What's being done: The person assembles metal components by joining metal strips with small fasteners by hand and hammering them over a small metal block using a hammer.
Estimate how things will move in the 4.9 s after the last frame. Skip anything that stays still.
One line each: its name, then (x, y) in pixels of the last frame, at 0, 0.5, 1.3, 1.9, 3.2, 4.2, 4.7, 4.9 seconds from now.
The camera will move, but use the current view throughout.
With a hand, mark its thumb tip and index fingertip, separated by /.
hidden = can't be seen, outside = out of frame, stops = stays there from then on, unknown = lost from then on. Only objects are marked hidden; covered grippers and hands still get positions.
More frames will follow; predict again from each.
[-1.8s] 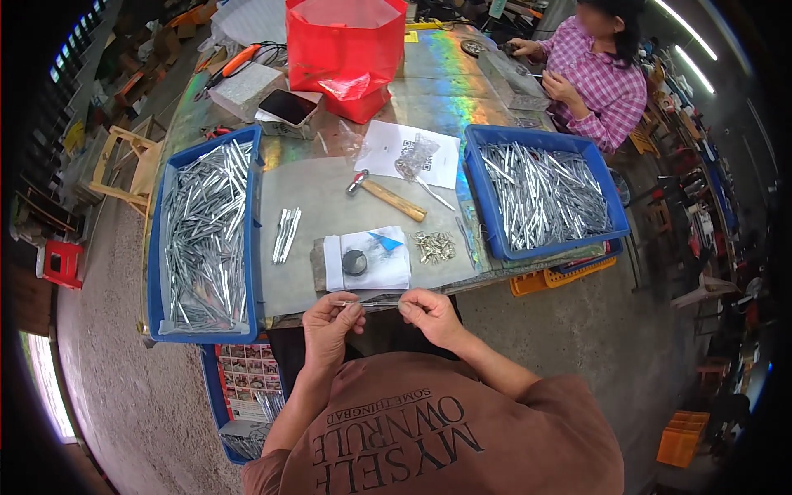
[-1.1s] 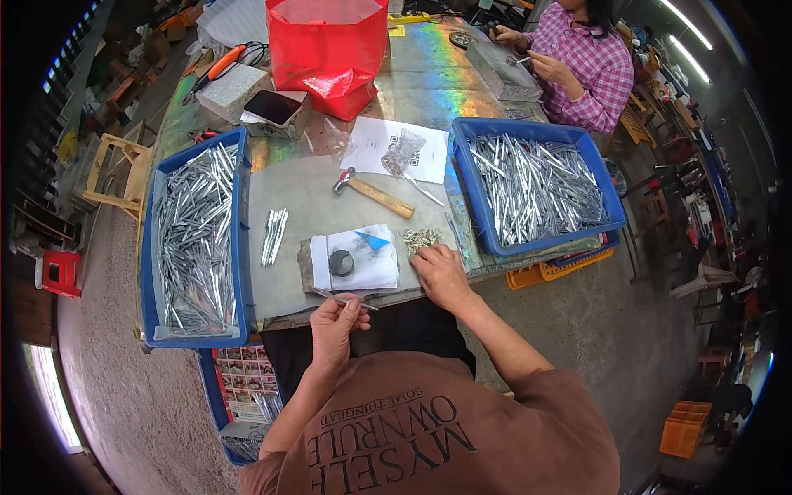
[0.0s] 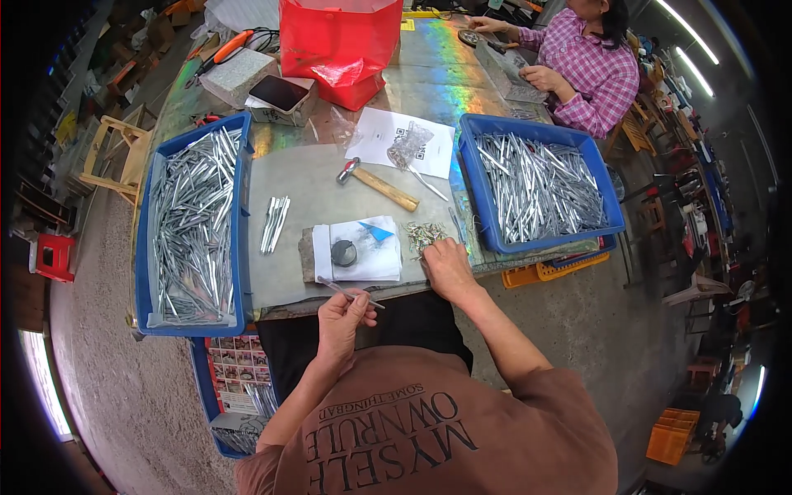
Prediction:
thin silver metal strip: (350, 293) (353, 282) (351, 272) (352, 274) (327, 249) (327, 250) (340, 247) (348, 249)
small metal fastener: hidden (427, 254) (388, 287) (388, 287) hidden hidden hidden hidden
left hand: (363, 296)/(368, 294) (366, 285)/(371, 287) (364, 276)/(370, 271) (367, 279)/(371, 274) (336, 248)/(337, 247) (334, 249)/(337, 252) (347, 254)/(345, 251) (350, 255)/(349, 251)
right hand: (430, 261)/(431, 258) (427, 257)/(426, 255) (395, 288)/(394, 274) (392, 286)/(396, 269) (403, 281)/(401, 270) (401, 282)/(399, 273) (411, 209)/(412, 204) (398, 196)/(402, 186)

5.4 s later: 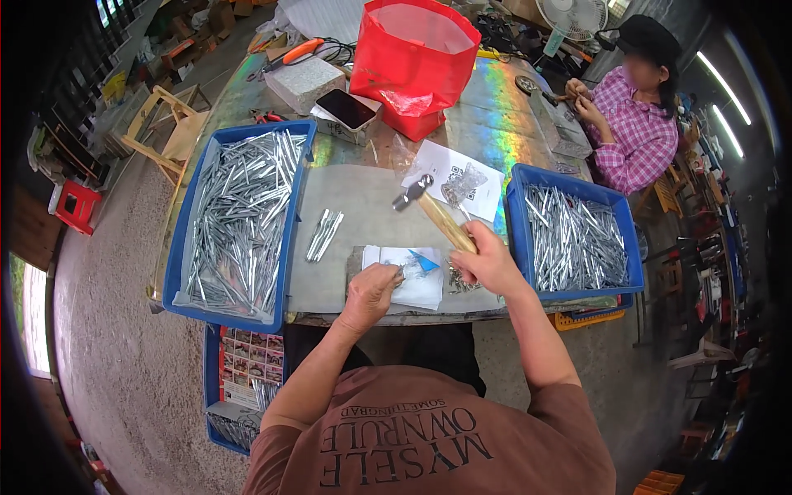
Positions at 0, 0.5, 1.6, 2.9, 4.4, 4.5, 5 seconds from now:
ball-peen hammer with wooden handle: (438, 215) (459, 254) (524, 230) (425, 209) (428, 215) stops
thin silver metal strip: (397, 269) (398, 269) (400, 272) (358, 250) (317, 228) stops
left hand: (397, 278)/(397, 272) (399, 276)/(398, 272) (400, 279)/(399, 275) (372, 253)/(378, 256) (314, 246)/(316, 242) (322, 255)/(320, 251) (254, 276)/(251, 275)
right hand: (455, 254)/(453, 240) (491, 298)/(485, 253) (534, 287)/(545, 236) (434, 221)/(431, 215) (458, 290)/(456, 285) (458, 292)/(454, 286) (450, 300)/(447, 294)

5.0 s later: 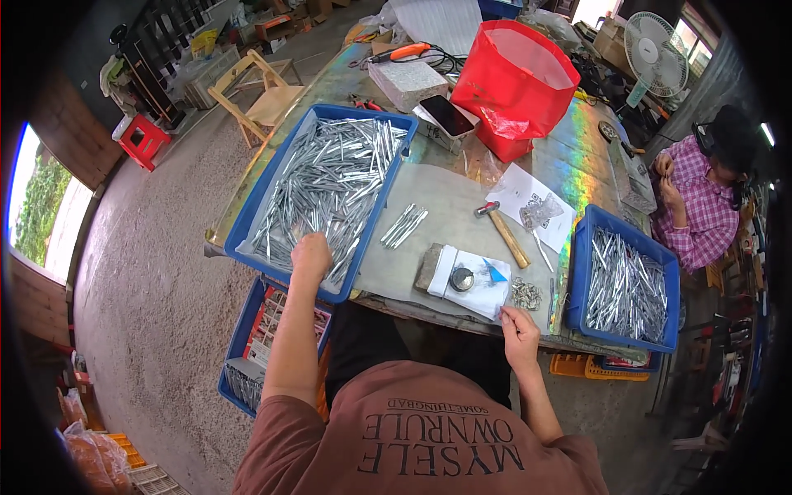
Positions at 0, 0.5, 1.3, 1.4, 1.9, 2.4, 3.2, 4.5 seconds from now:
thin silver metal strip: hidden (306, 226) (446, 298) (444, 301) (446, 301) (450, 303) (450, 309) (456, 292)
left hand: (325, 246)/(321, 245) (318, 244)/(317, 245) (456, 312)/(456, 312) (454, 309)/(455, 310) (457, 315)/(457, 316) (462, 317)/(461, 319) (461, 318)/(461, 321) (465, 298)/(469, 299)
right hand: (507, 315)/(506, 309) (509, 319)/(507, 314) (490, 330)/(489, 327) (511, 318)/(512, 314) (506, 306)/(510, 307) (508, 307)/(510, 306) (513, 306)/(513, 303) (482, 322)/(487, 314)

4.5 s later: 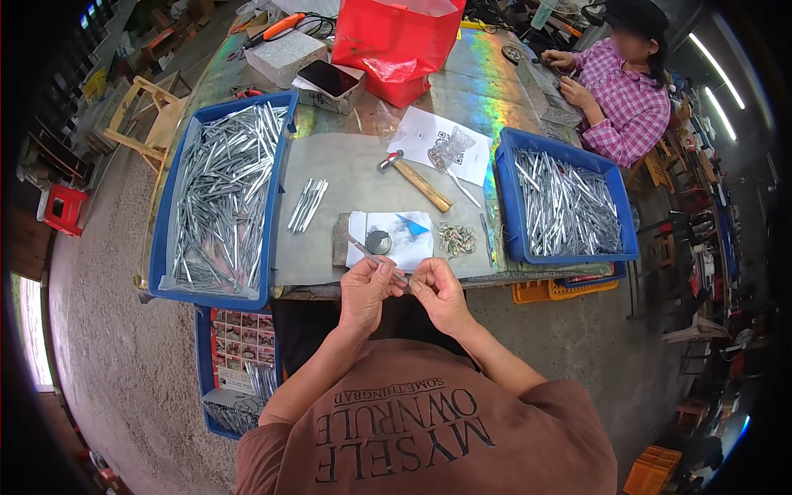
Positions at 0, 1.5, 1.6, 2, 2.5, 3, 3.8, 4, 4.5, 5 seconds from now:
ball-peen hammer with wooden handle: (416, 181) (416, 181) (416, 181) (416, 181) (417, 181) (418, 181) (458, 208) (507, 199) (523, 197) (549, 188)
thin silver metal strip: (376, 260) (361, 235) (361, 235) (366, 235) (378, 234) (384, 236) stops
left hand: (387, 263)/(393, 262) (371, 238)/(373, 242) (371, 238)/(373, 242) (374, 239)/(374, 240) (383, 242)/(380, 241) (386, 243)/(385, 239) stops
right hand: (415, 282)/(418, 273) (424, 274)/(420, 268) (424, 274)/(420, 269) (432, 269)/(429, 262) (447, 208)/(447, 204) (427, 197)/(432, 193) (492, 265)/(486, 218) (502, 261)/(502, 212) (509, 266)/(514, 213) (533, 261)/(550, 202)

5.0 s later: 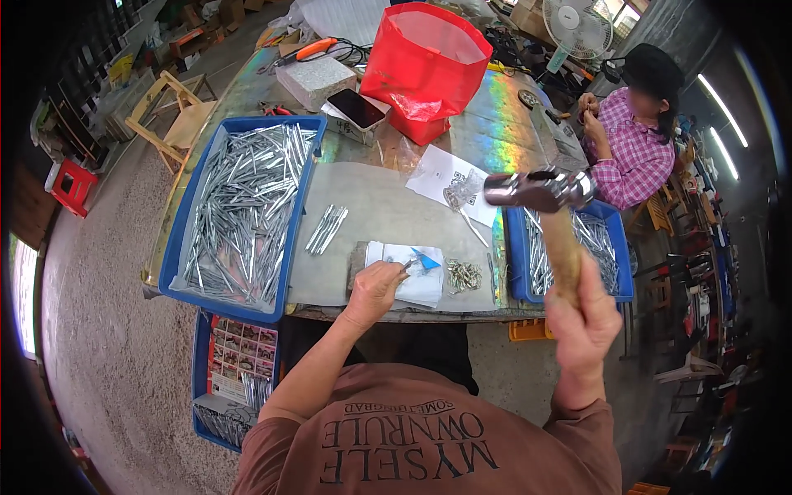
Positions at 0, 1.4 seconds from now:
ball-peen hammer with wooden handle: (558, 235) (427, 212)
thin silver metal strip: (405, 267) (370, 241)
left hand: (404, 274)/(400, 272) (388, 249)/(391, 255)
right hand: (539, 297)/(558, 247) (436, 223)/(436, 223)

